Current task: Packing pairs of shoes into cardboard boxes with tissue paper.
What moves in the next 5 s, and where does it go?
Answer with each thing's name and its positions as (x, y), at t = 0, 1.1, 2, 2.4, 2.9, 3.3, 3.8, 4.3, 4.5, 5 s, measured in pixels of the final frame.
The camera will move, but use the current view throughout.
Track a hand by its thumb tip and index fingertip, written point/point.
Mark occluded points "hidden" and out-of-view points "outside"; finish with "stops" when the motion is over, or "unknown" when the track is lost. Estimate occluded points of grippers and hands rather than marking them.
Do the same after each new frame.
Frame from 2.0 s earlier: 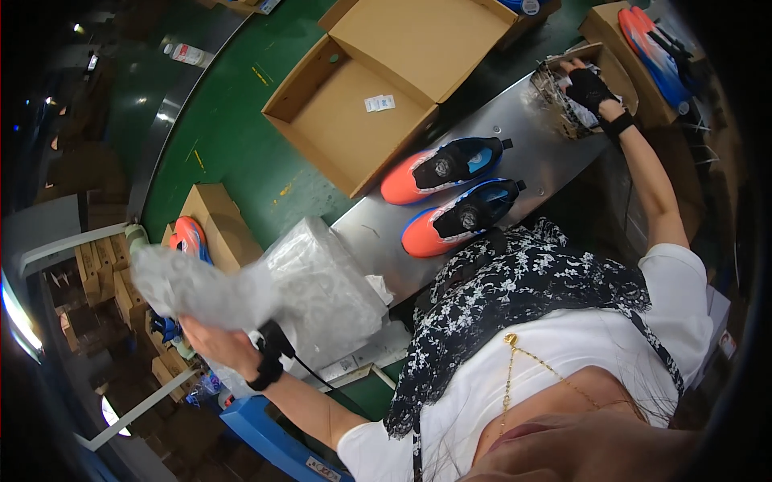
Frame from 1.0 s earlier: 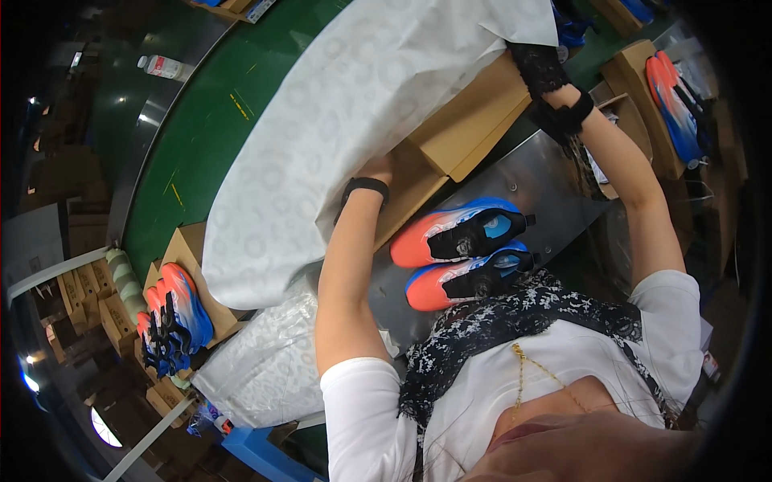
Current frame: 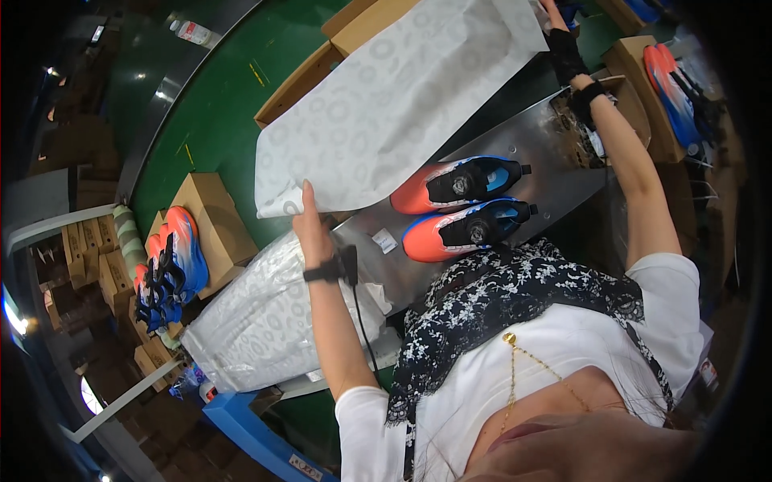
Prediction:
361° kids cardboard shoe box: (338, 66) (338, 66) (338, 66) (338, 66) (380, 99) (350, 117) (345, 124) (432, 149) (473, 164) (318, 276)
patterned tissue paper sheet: (392, 108) (380, 66) (388, 49) (388, 49) (388, 49) hidden hidden hidden hidden hidden
orange and blue sneaker: (467, 230) (344, 115) hidden hidden hidden hidden hidden hidden hidden hidden
orange and blue sneaker: (458, 184) (458, 184) (449, 174) (320, 103) (355, 117) hidden hidden hidden hidden hidden
left hand: (305, 192)/(315, 197) (316, 168)/(314, 173) (434, 199)/(408, 143) (315, 118)/(326, 113) (348, 117)/(368, 136) (278, 189)/(303, 182) (306, 167)/(320, 159) (419, 214)/(370, 168) (455, 242)/(392, 181) (308, 368)/(300, 333)

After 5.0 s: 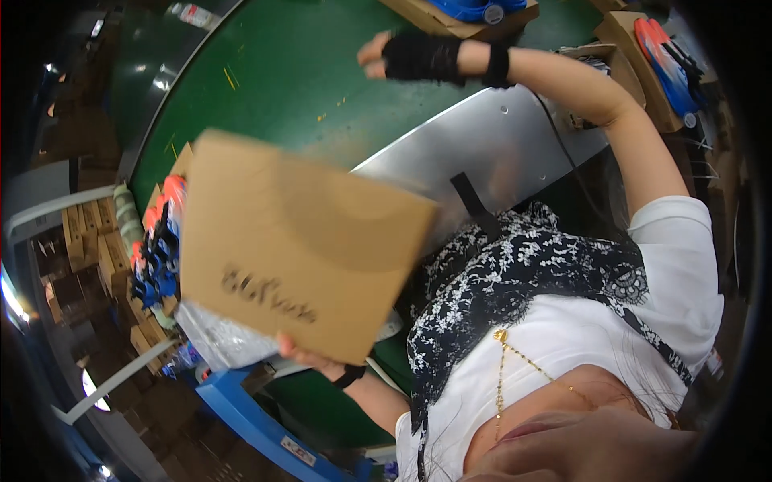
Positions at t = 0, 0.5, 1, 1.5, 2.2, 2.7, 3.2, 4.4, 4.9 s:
361° kids cardboard shoe box: (302, 247) (312, 401) hidden hidden hidden hidden hidden hidden hidden
small white desiccant packet: hidden (377, 195) (416, 153) (359, 169) (390, 147) (389, 88) (366, 109) (351, 130) hidden
361° kids cardboard shoe box: (464, 22) (464, 22) (464, 22) (464, 22) (464, 22) outside (392, 44) (393, 56) (446, 38)
orange and blue sneaker: (470, 8) (470, 8) (470, 8) outside (437, 223) stops
orange and blue sneaker: outside outside outside outside (423, 179) stops
patterned tissue paper sheet: hidden hidden hidden hidden hidden hidden hidden (202, 277) (253, 97)
left hand: (288, 338)/(282, 303) (296, 374)/(300, 357) (402, 146)/(411, 146) (348, 163)/(354, 160) (392, 150)/(389, 158) (385, 88)/(392, 91) (369, 114)/(360, 104) (173, 289)/(188, 271) outside
right hand: (374, 77)/(363, 63) (392, 205)/(380, 206) (427, 152)/(416, 122) (462, 35)/(461, 16) (419, 78)/(410, 67) (412, 71)/(399, 58) outside (431, 131)/(400, 120) outside

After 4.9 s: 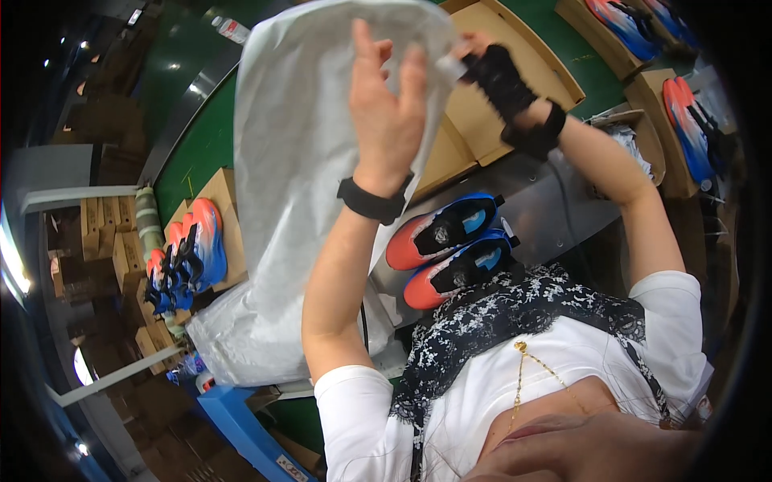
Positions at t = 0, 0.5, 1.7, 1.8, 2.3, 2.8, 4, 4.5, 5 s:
361° kids cardboard shoe box: (489, 102) (489, 102) (489, 102) (489, 102) (489, 102) (437, 116) (424, 120) (432, 125) (299, 345)
orange and blue sneaker: (461, 271) (461, 271) (411, 134) (406, 182) hidden hidden hidden hidden hidden
patterned tissue paper sheet: (314, 139) (453, 119) (460, 77) (454, 65) (431, 87) (435, 96) hidden hidden hidden
left hand: (406, 60)/(366, 31) (334, 187)/(294, 186) (335, 152)/(329, 138) (384, 115)/(372, 95) (420, 162)/(401, 139) (469, 250)/(452, 206) (384, 160)/(392, 165) (378, 161)/(399, 156) (314, 412)/(314, 383)
right hand: (463, 48)/(457, 36) (620, 60)/(628, 59) (435, 138)/(439, 125) (421, 184)/(415, 164) (504, 151)/(506, 145) (509, 111)/(512, 117) (468, 177)/(445, 158) (461, 179)/(438, 162) (458, 245)/(432, 228)

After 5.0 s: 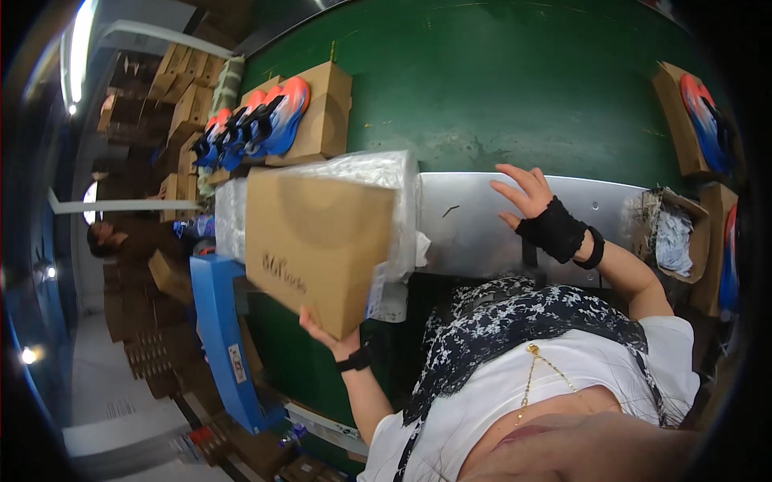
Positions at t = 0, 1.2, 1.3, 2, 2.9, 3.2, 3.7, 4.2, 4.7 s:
361° kids cardboard shoe box: (320, 247) (239, 326) (239, 326) hidden hidden hidden hidden hidden hidden
361° kids cardboard shoe box: (316, 114) (323, 120) (323, 120) (344, 107) (556, 57) (531, 40) (670, 56) hidden (587, 60)
orange and blue sneaker: (282, 116) (282, 116) (282, 116) (326, 98) (541, 20) (586, 114) (579, 168) stops
orange and blue sneaker: (258, 124) (258, 124) (258, 124) (296, 109) (507, 39) (568, 173) (602, 217) stops
left hand: (303, 310)/(317, 284) (262, 145)/(239, 154) (261, 146)/(240, 154) (292, 137)/(300, 132) (493, 68)/(508, 83) (491, 58)/(491, 61) (658, 58)/(641, 58) unknown
right hand: (510, 215)/(497, 184) (518, 262)/(521, 238) (515, 261)/(517, 237) (483, 242)/(486, 220) (557, 72)/(569, 64) (624, 200)/(646, 194) (700, 147)/(698, 124) unknown

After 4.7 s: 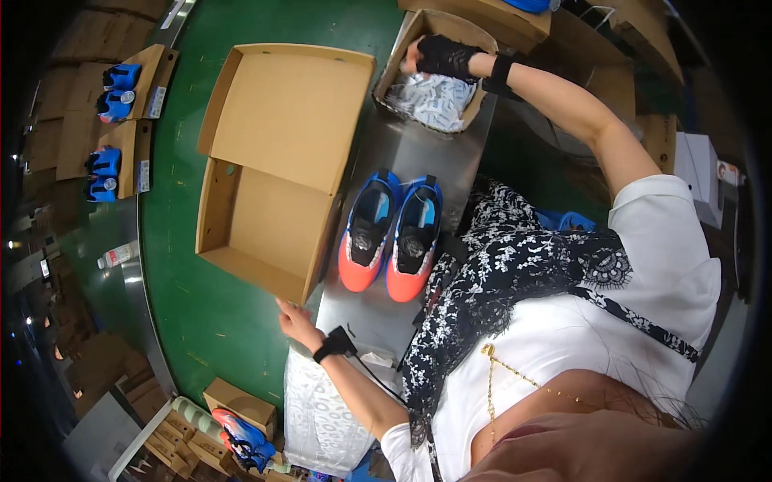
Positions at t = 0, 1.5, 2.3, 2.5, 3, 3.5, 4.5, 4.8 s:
361° kids cardboard shoe box: (280, 175) (300, 171) (291, 191) stops
patterned tissue paper sheet: hidden (334, 389) (248, 316) (229, 272) (246, 224) (276, 204) (322, 154) (314, 169)
patterned tissue paper sheet: hidden hidden hidden (313, 436) (304, 413) (302, 425) (302, 403) (256, 356)
left hand: (282, 295)/(296, 300) (336, 381)/(332, 386) (204, 371)/(198, 342) (272, 270)/(219, 281) (254, 275)/(248, 269) (288, 269)/(286, 269) (305, 401)/(304, 399) (283, 303)/(276, 312)
right hand: (398, 72)/(403, 65) (345, 216)/(325, 225) (301, 319)/(285, 302) (257, 251)/(255, 231) (251, 261)/(264, 227) (253, 220)/(236, 191) outside/(388, 10) (379, 7)/(382, 11)

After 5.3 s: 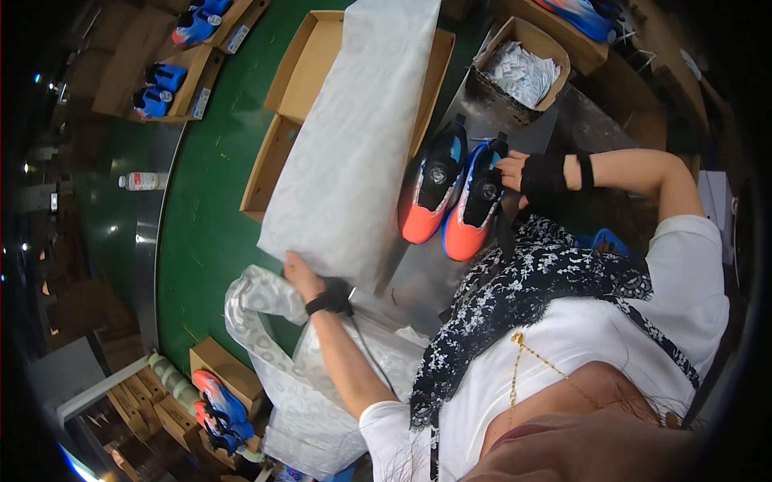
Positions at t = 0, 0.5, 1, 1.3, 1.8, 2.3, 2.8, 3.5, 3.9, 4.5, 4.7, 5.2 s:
361° kids cardboard shoe box: (308, 120) (308, 120) (308, 120) (308, 120) (308, 120) (308, 120) (298, 182) (316, 184) (293, 333) (436, 471) stops
orange and blue sneaker: (434, 183) (434, 183) (434, 183) (434, 183) (415, 207) (300, 164) hidden hidden hidden hidden hidden hidden
orange and blue sneaker: (476, 199) (353, 160) hidden hidden hidden hidden hidden hidden hidden hidden hidden hidden
patterned tissue paper sheet: (356, 145) (354, 120) (341, 122) (348, 115) (342, 123) (342, 123) hidden hidden hidden hidden hidden hidden
361° kids cardboard shoe box: outside outside outside outside outside outside outside outside outside (377, 69) (337, 116) (337, 116)
orange and blue sneaker: outside outside outside outside outside outside outside outside outside (346, 96) (315, 152) (314, 170)
orange and blue sneaker: hidden hidden hidden hidden hidden hidden outside outside outside (383, 57) (353, 101) (339, 126)
left hand: (288, 252)/(296, 251) (272, 278)/(278, 283) (242, 204)/(265, 178) (363, 192)/(338, 181) (441, 246)/(393, 203) (309, 174)/(329, 172) (266, 266)/(280, 247) (303, 252)/(314, 229) (320, 373)/(318, 349) (367, 427)/(367, 416) (340, 316)/(326, 308) (280, 152)/(276, 150)
right hand: (514, 203)/(506, 186) (412, 132)/(431, 145) (350, 200)/(341, 192) (426, 169)/(409, 146) (448, 207)/(406, 178) (435, 200)/(418, 182) (402, 145)/(364, 135) (391, 157)/(357, 152) (435, 21)/(443, 26) (389, 152)/(396, 158) (381, 191)/(368, 188) (303, 112)/(297, 104)

